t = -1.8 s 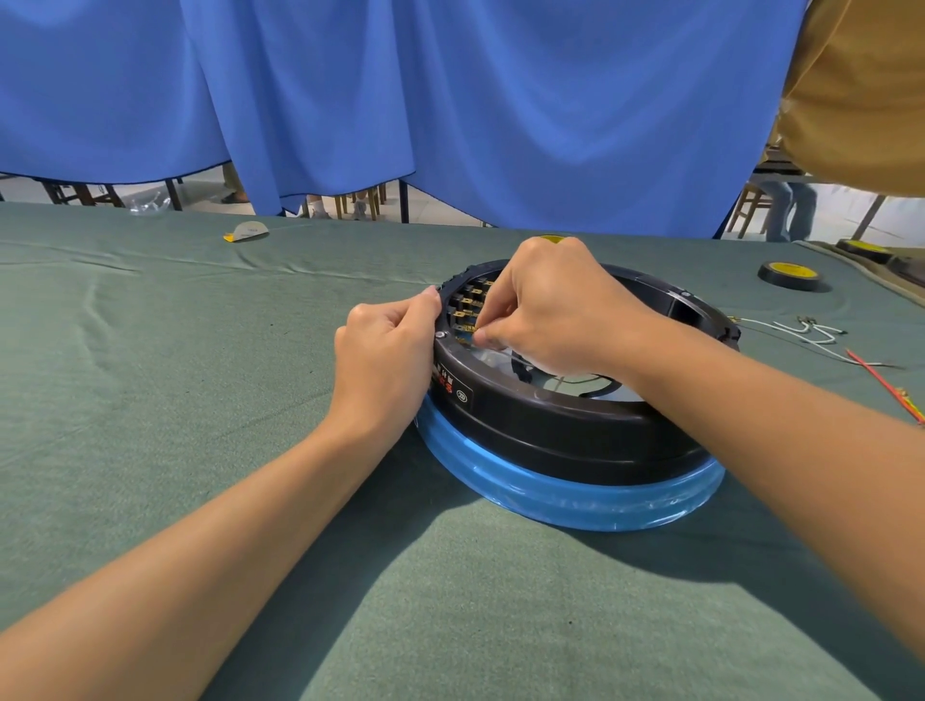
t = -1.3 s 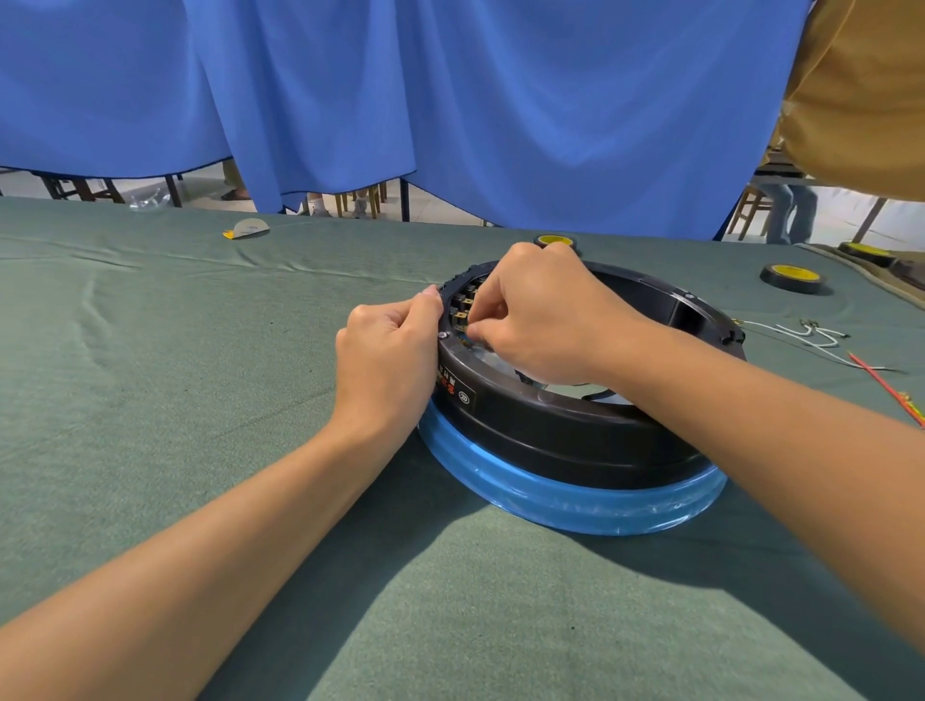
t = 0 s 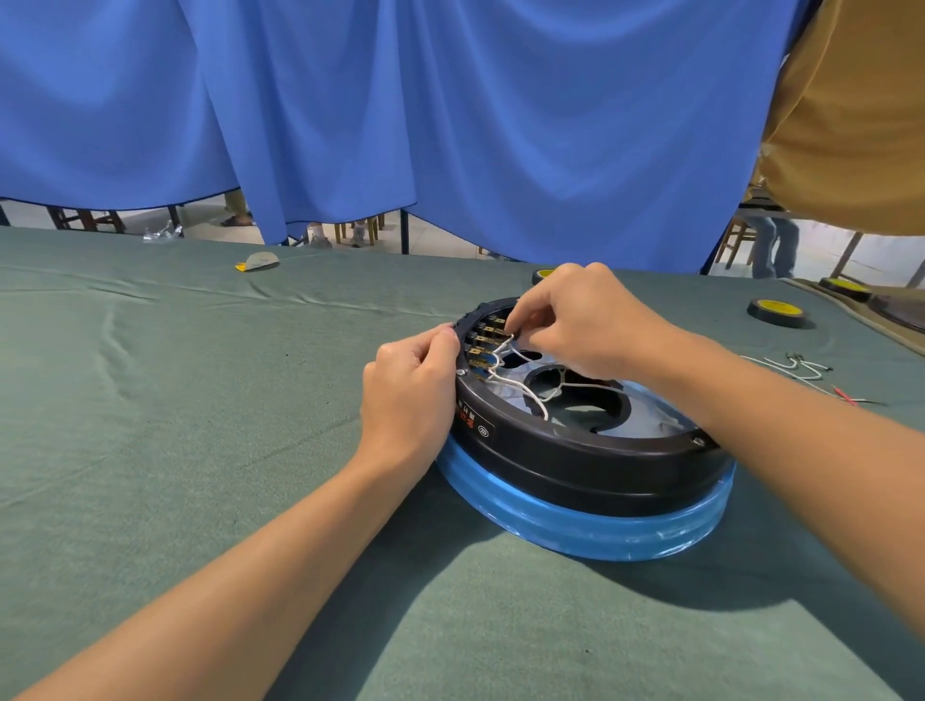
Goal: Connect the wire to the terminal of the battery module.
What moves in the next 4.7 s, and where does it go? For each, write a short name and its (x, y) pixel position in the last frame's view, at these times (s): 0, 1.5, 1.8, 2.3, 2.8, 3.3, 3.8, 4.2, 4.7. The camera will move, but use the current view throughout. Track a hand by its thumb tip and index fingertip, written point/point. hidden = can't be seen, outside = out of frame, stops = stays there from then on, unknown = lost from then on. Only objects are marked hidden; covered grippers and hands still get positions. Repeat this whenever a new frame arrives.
round black and blue appliance base: (585, 431) (582, 425) (581, 425) (569, 421) (587, 421) stops
white wire with ring terminal: (509, 344) (539, 355) (556, 357) stops
long white wire: (798, 377) (798, 377) (798, 377) (798, 377) (775, 366) (773, 369) (787, 326) (783, 322) (733, 279)
left hand: (448, 328)/(465, 368) (481, 323)/(485, 301) (476, 323)/(483, 298) (466, 308)/(501, 318) (811, 328)/(720, 334) (760, 361)/(733, 370) (780, 265)/(756, 245) (733, 244)/(729, 261) (651, 234)/(671, 228)
right hand: (519, 335)/(500, 335) (566, 334)/(558, 350) (647, 297)/(633, 315) (666, 314)/(658, 324) (804, 378)/(773, 374) (817, 378)/(781, 373) (811, 348)/(804, 327) (852, 303)/(820, 304) (799, 337)/(783, 318)

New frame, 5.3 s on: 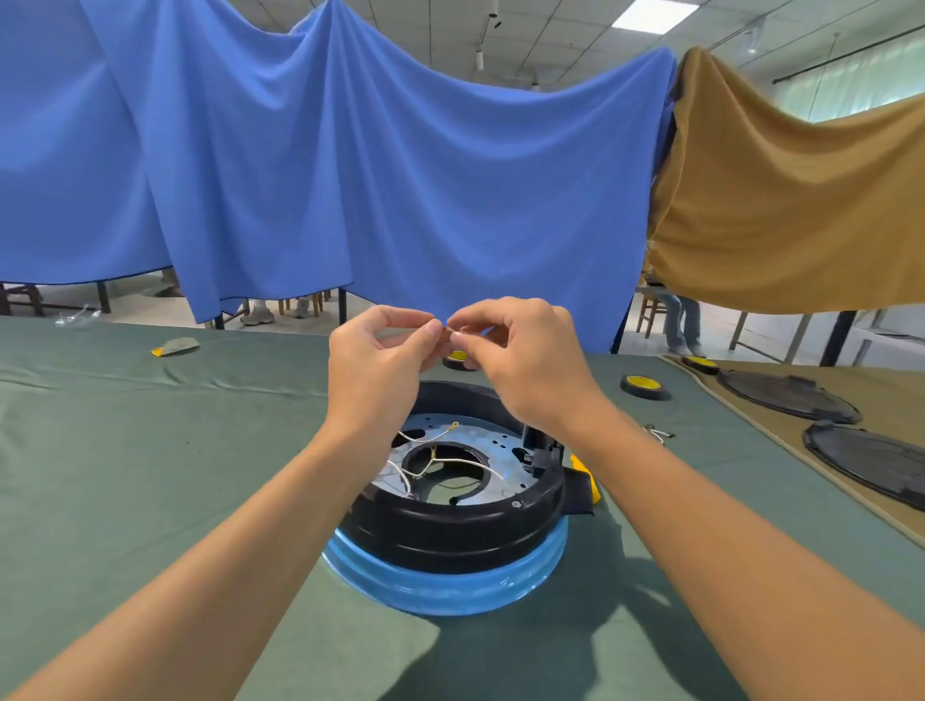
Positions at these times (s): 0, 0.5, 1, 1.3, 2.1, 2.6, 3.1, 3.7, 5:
long white wire: (447, 332) (393, 423) (390, 467) (396, 474) (396, 476) (397, 475) (396, 476) (414, 463) (414, 463)
left hand: (434, 323)/(434, 324) (338, 413)/(338, 395) (331, 414)/(354, 439) (333, 416)/(337, 457) (329, 415)/(336, 456) (332, 415)/(343, 451) (330, 416)/(335, 462) (354, 406)/(374, 396) (602, 424)/(584, 402)
right hand: (453, 328)/(446, 321) (392, 406)/(381, 412) (372, 433)/(364, 443) (376, 430)/(369, 439) (374, 433)/(365, 437) (372, 436)/(363, 436) (357, 428)/(362, 439) (485, 414)/(485, 437) (668, 416)/(654, 413)

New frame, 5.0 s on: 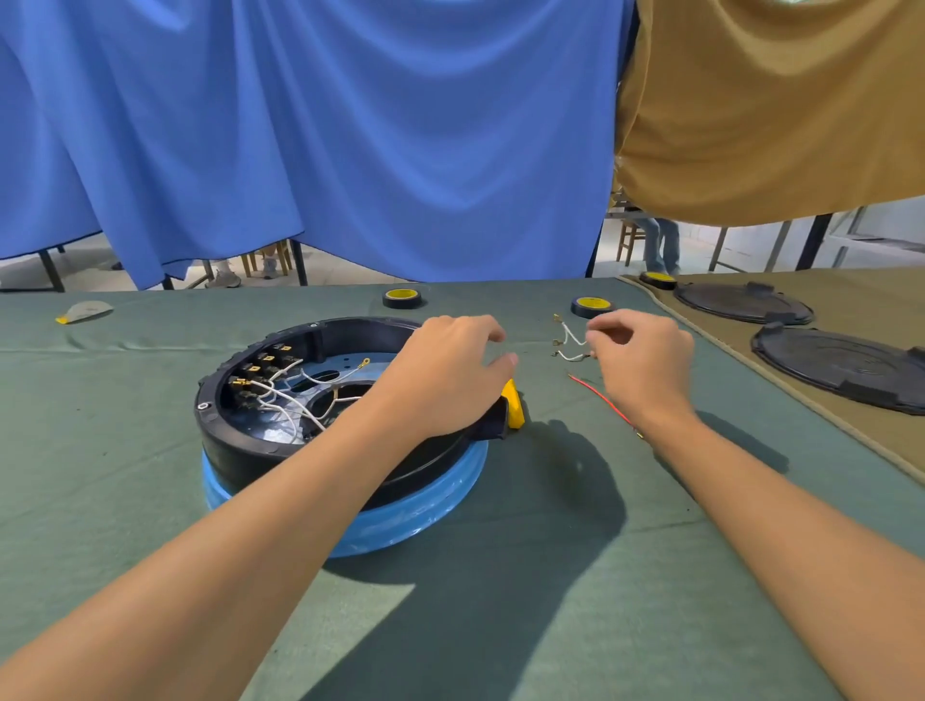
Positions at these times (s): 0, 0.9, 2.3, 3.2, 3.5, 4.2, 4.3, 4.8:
round black and blue appliance base: (344, 434) (344, 434) (365, 439) (382, 438) stops
bent white wire: (572, 340) (493, 332) (306, 337) (292, 346) (292, 354) (301, 368) stops
left hand: (513, 344)/(501, 324) (471, 277)/(471, 310) (235, 348)/(255, 349) (230, 365)/(255, 342) stops
right hand: (597, 331)/(583, 330) (509, 333)/(515, 315) (286, 352)/(288, 361) (291, 335)/(281, 350) (291, 354)/(278, 362) (292, 374)/(279, 364) (295, 376)/(278, 364) (300, 375)/(279, 360)

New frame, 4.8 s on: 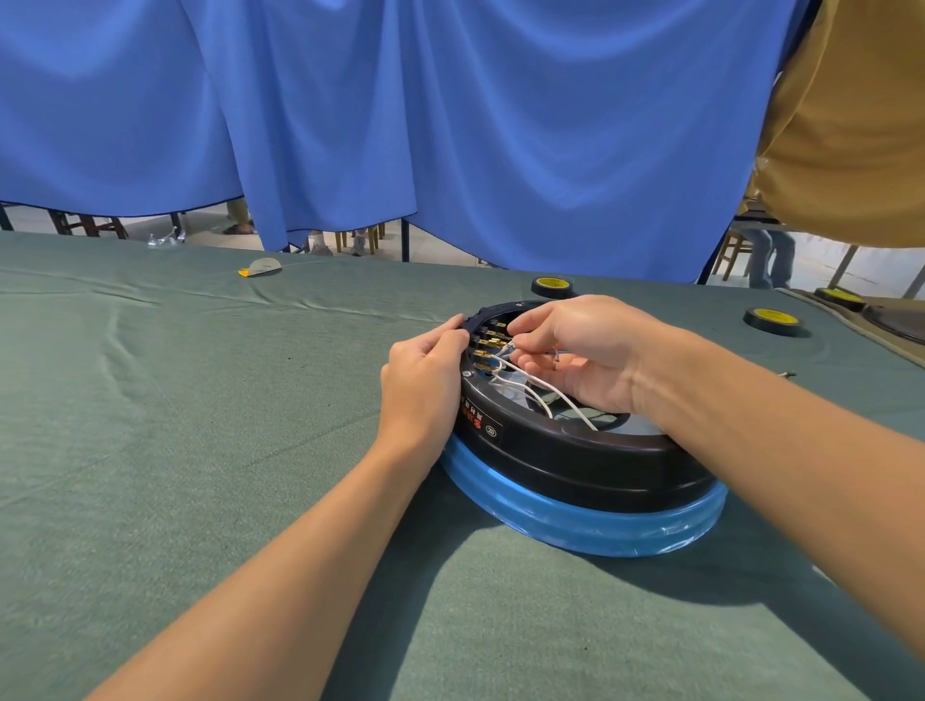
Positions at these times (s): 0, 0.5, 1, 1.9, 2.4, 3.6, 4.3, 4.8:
left hand: (465, 332)/(467, 314) (459, 333)/(469, 317) (456, 332)/(466, 315) (459, 330)/(470, 312) (464, 329)/(475, 309) (465, 331)/(498, 309) (459, 330)/(469, 311) (467, 325)/(474, 301)
right hand: (522, 352)/(503, 335) (515, 353)/(501, 335) (503, 343)/(501, 342) (525, 333)/(510, 342) (523, 336)/(508, 345) (515, 323)/(496, 333) (500, 333)/(505, 338) (560, 329)/(558, 341)

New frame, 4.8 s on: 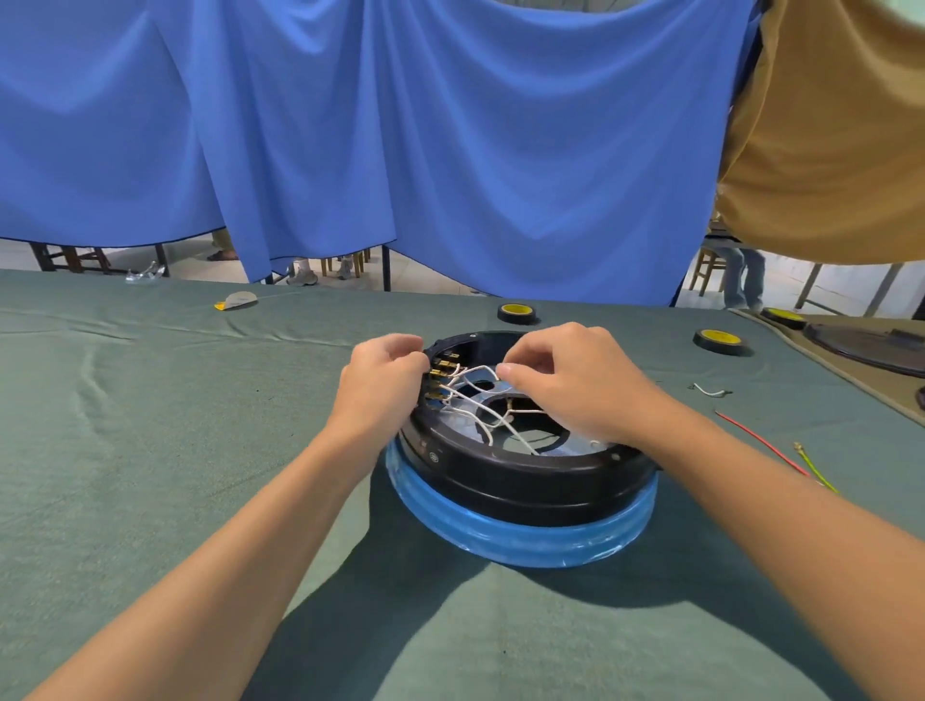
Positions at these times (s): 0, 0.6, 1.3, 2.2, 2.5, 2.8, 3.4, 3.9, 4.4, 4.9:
short white wire: (711, 392) (711, 389) (688, 400) (684, 328) (693, 332) (688, 325) (644, 313) (553, 336) (475, 349) (466, 351)
left hand: (417, 358)/(426, 335) (684, 345)/(646, 346) (641, 377)/(629, 399) (648, 319)/(633, 320) (646, 321)/(631, 331) (639, 318)/(624, 328) (618, 310)/(621, 323) (429, 299)/(442, 316) (428, 344)/(436, 329) (427, 344)/(440, 328)
right hand: (496, 361)/(497, 371) (726, 389)/(703, 387) (702, 394)/(679, 395) (670, 324)/(660, 300) (681, 328)/(669, 303) (720, 326)/(706, 292) (624, 320)/(621, 314) (526, 340)/(527, 349) (470, 354)/(471, 363) (471, 352)/(468, 357)

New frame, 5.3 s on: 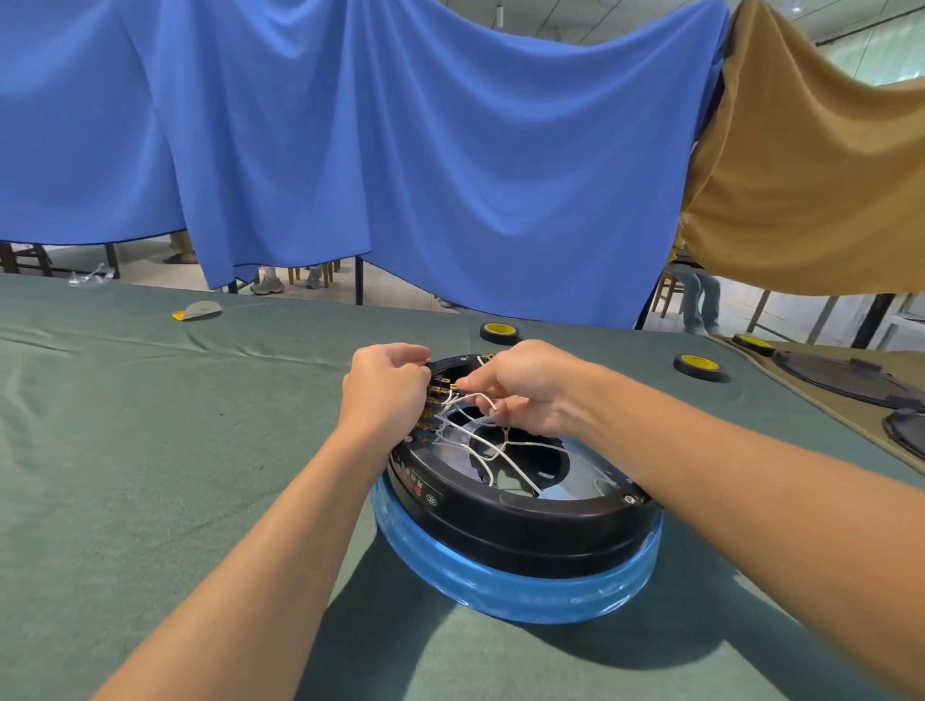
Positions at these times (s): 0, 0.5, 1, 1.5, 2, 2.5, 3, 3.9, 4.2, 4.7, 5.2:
round black and blue appliance base: (517, 487) (518, 489) (518, 488) (518, 488) (510, 483) (488, 484) (479, 485) (490, 480) stops
short white wire: (478, 367) (460, 378) (454, 381) (455, 379) (525, 394) (525, 394) (525, 394) (525, 394) (525, 394) hidden hidden
red wire: hidden hidden hidden hidden hidden hidden (744, 451) (730, 435) (726, 426) (622, 340) (594, 380)
left hand: (417, 368)/(430, 350) (417, 366)/(431, 348) (414, 364)/(431, 345) (413, 363)/(430, 343) (412, 365)/(443, 351) (497, 353)/(473, 360) (628, 440)/(601, 425) (647, 384)/(639, 393) (643, 379)/(646, 358) (515, 343)/(523, 360) (577, 367)/(572, 379)
right hand: (458, 393)/(460, 389) (465, 389)/(458, 389) (458, 388)/(452, 394) (454, 388)/(451, 393) (633, 385)/(619, 390) (632, 440)/(577, 419) (733, 449)/(723, 449) (732, 444)/(706, 421) (661, 407)/(656, 375) (617, 353)/(611, 340) (572, 379)/(557, 352)

